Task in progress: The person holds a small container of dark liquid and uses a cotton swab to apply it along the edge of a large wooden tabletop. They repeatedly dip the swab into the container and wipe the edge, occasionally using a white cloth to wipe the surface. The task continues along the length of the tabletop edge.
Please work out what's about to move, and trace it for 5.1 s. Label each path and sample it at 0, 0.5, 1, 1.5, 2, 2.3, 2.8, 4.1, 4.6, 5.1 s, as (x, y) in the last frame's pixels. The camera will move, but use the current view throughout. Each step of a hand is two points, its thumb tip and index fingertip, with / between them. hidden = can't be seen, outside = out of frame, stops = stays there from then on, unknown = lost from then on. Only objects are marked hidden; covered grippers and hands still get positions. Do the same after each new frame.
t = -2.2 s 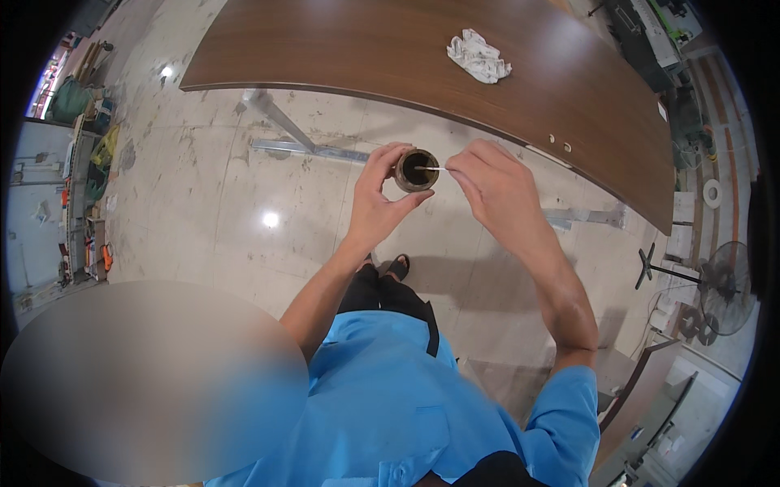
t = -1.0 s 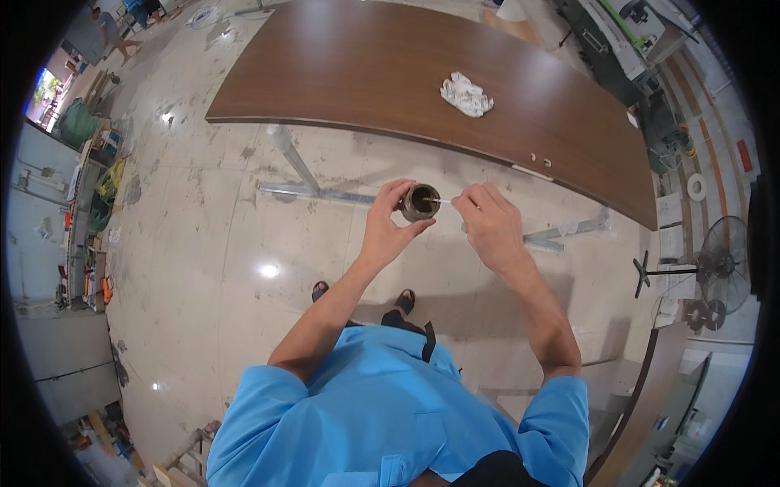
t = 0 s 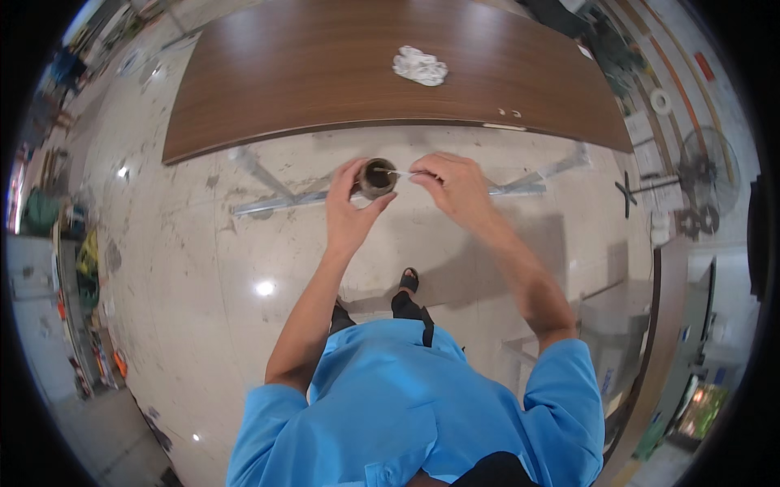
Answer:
small jar of dark liquid: (377, 178) (403, 196) (410, 229) (416, 228) (419, 229) (416, 231) (405, 233) (375, 242) (361, 246) (345, 251)
cotton swab: (397, 173) (470, 144) (504, 132) (493, 132) (485, 134) (465, 131) (449, 133) (447, 130) (452, 130) (422, 129)
left hand: (390, 195)/(370, 161) (412, 214)/(399, 180) (419, 246)/(410, 213) (426, 246)/(417, 214) (428, 248)/(420, 215) (426, 250)/(417, 216) (416, 251)/(404, 217) (390, 258)/(371, 228) (376, 260)/(357, 231) (361, 264)/(340, 237)
right hand: (418, 177)/(418, 172) (459, 174)/(457, 173) (501, 139)/(500, 137) (495, 140)/(495, 138) (491, 140)/(491, 138) (475, 138)/(475, 136) (456, 139)/(456, 137) (446, 138)/(446, 136) (443, 139)/(443, 136) (418, 137)/(418, 135)

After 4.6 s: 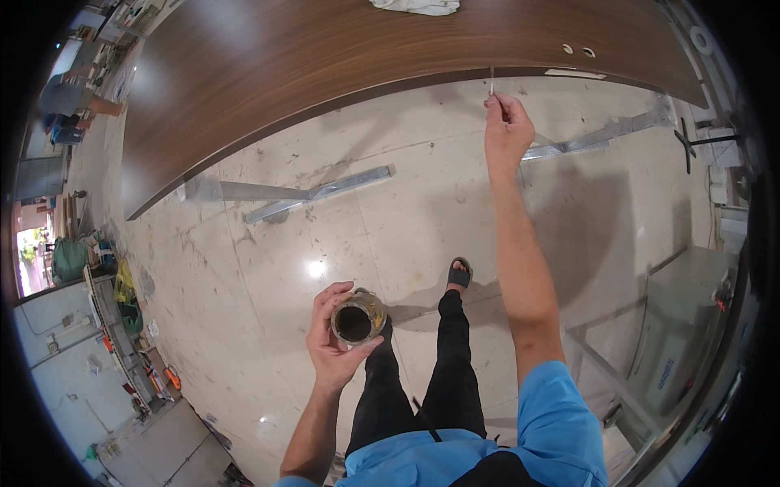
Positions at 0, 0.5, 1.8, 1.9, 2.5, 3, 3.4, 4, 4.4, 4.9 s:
small jar of dark liquid: (358, 319) (336, 327) (292, 343) (290, 338) (277, 338) (285, 334) (315, 331) (378, 321) (419, 287) (450, 288)
cotton swab: (492, 84) (442, 89) (354, 116) (333, 118) (275, 138) (342, 115) (431, 96) (544, 82) (608, 85) (607, 87)
left hand: (383, 341)/(350, 293) (360, 348)/(327, 302) (316, 361)/(282, 320) (315, 359)/(281, 318) (303, 354)/(267, 318) (310, 350)/(277, 312) (340, 350)/(306, 305) (406, 342)/(369, 287) (446, 312)/(406, 252) (477, 312)/(440, 255)
right hand: (480, 100)/(480, 95) (436, 103)/(436, 99) (353, 128)/(354, 126) (335, 133)/(336, 132) (286, 147)/(287, 144) (351, 128)/(350, 124) (439, 103)/(440, 100) (554, 90)/(552, 87) (605, 92)/(604, 90) (611, 94)/(610, 92)

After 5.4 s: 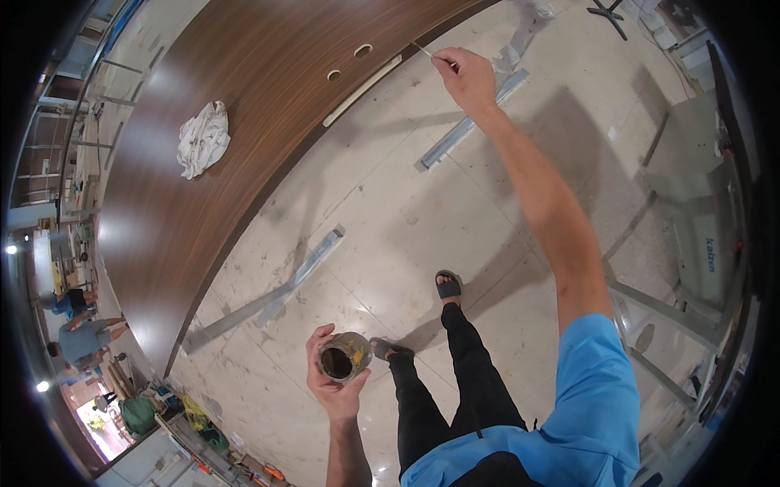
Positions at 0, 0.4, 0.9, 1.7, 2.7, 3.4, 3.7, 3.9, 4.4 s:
small jar of dark liquid: (342, 358) (348, 351) (352, 348) (338, 364) (307, 390) (292, 405) (286, 408) (282, 410) (278, 412)
cotton swab: (427, 52) (446, 36) (467, 26) (327, 144) (289, 189) (255, 227) (230, 263) (253, 233) (245, 245)
left hand: (373, 371)/(329, 334) (380, 362)/(336, 326) (383, 360)/(336, 323) (365, 375)/(326, 344) (328, 399)/(297, 373) (311, 413)/(282, 391) (302, 416)/(276, 394) (298, 417)/(271, 397) (293, 419)/(270, 398)
right hand: (445, 52)/(446, 49) (461, 39)/(459, 37) (465, 36)/(466, 34) (334, 152)/(334, 148) (293, 199)/(294, 195) (259, 236)/(263, 232) (241, 267)/(241, 266) (261, 240)/(260, 241) (252, 253)/(254, 251)

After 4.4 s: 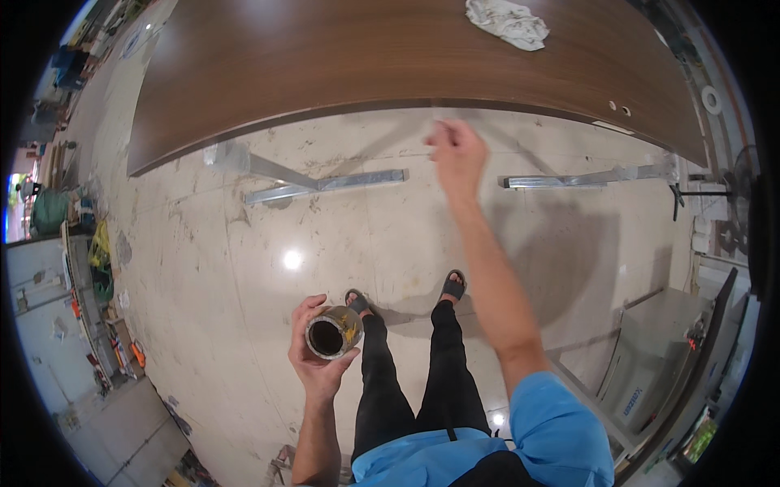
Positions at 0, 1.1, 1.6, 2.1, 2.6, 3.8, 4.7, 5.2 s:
small jar of dark liquid: (333, 332) (477, 293) (325, 377) (254, 352) (394, 276) (150, 337) (76, 252) (64, 266)
cotton swab: (438, 113) hidden hidden hidden hidden hidden (122, 42) (42, 278)
crumpled white cloth: (507, 22) (665, 138) (210, 174) (458, 264) (664, 135) (183, 268) (205, 46) (205, 46)
left hand: (363, 352)/(323, 305) (497, 316)/(468, 266) (359, 395)/(312, 344) (279, 373)/(247, 322) (429, 316)/(385, 238) (174, 364)/(133, 308) (84, 269)/(70, 237) (73, 282)/(58, 254)
right hand: (440, 127)/(438, 127) (657, 137)/(658, 139) (218, 210)/(220, 206) (466, 256)/(461, 254) (665, 138)/(668, 142) (202, 252)/(205, 253) (121, 53)/(126, 48) (38, 279)/(36, 277)

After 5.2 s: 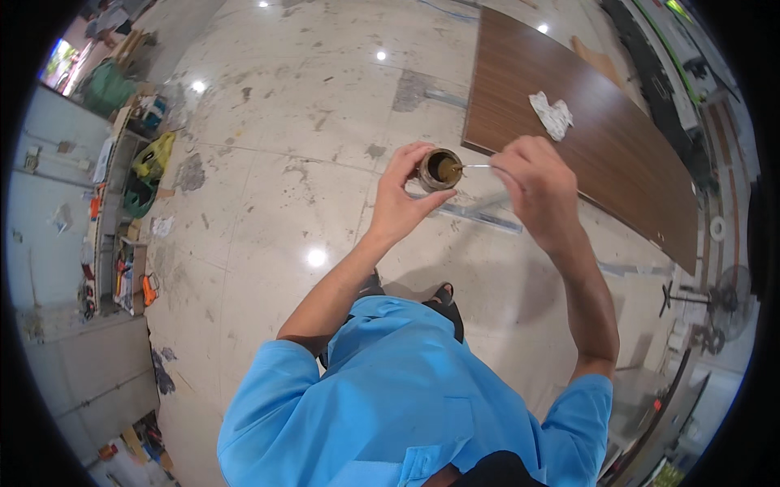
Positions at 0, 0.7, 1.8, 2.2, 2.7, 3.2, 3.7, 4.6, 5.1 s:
small jar of dark liquid: (439, 170) (458, 204) (507, 221) (529, 231) (552, 236) (516, 269) (506, 276) (487, 273) (492, 271)
cotton swab: (475, 167) (473, 205) (526, 233) (546, 242) (562, 245) (585, 208) (585, 204) stops
left hand: (449, 195)/(435, 151) (462, 224)/(456, 181) (505, 243)/(510, 202) (527, 251)/(535, 212) (544, 252)/(559, 220) (513, 287)/(522, 253) (505, 294)/(513, 261) (489, 291)/(493, 259) (495, 289)/(496, 256)
right hand: (507, 172)/(502, 166) (496, 217)/(492, 208) (532, 244)/(533, 238) (553, 253)/(552, 247) (565, 255)/(566, 249) (583, 216)/(584, 214) (578, 208)/(580, 206) (576, 211)/(577, 209) (571, 206)/(573, 203)

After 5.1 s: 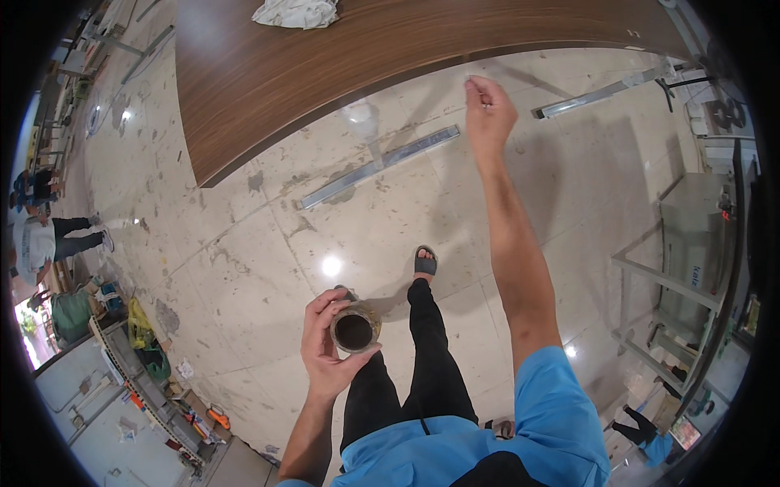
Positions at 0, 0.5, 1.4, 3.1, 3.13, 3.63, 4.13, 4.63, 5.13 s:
small jar of dark liquid: (356, 329) (359, 330) (335, 340) (275, 359) (275, 359) (276, 348) (280, 347) (285, 344) (302, 341)
cotton swab: (467, 71) (433, 81) (343, 122) (235, 189) (231, 188) (258, 157) (320, 127) (353, 109) (327, 126)
left hand: (382, 346)/(349, 302) (383, 348)/(351, 304) (361, 358)/(325, 315) (300, 372)/(262, 340) (299, 372)/(262, 339) (301, 360)/(264, 325) (306, 361)/(269, 324) (311, 358)/(273, 321) (330, 357)/(289, 317)
right hand: (455, 88)/(457, 80) (452, 87)/(452, 82) (357, 132)/(356, 126) (249, 189)/(246, 185) (247, 191)/(244, 186) (270, 163)/(270, 157) (321, 141)/(321, 137) (354, 122)/(353, 123) (339, 141)/(338, 137)

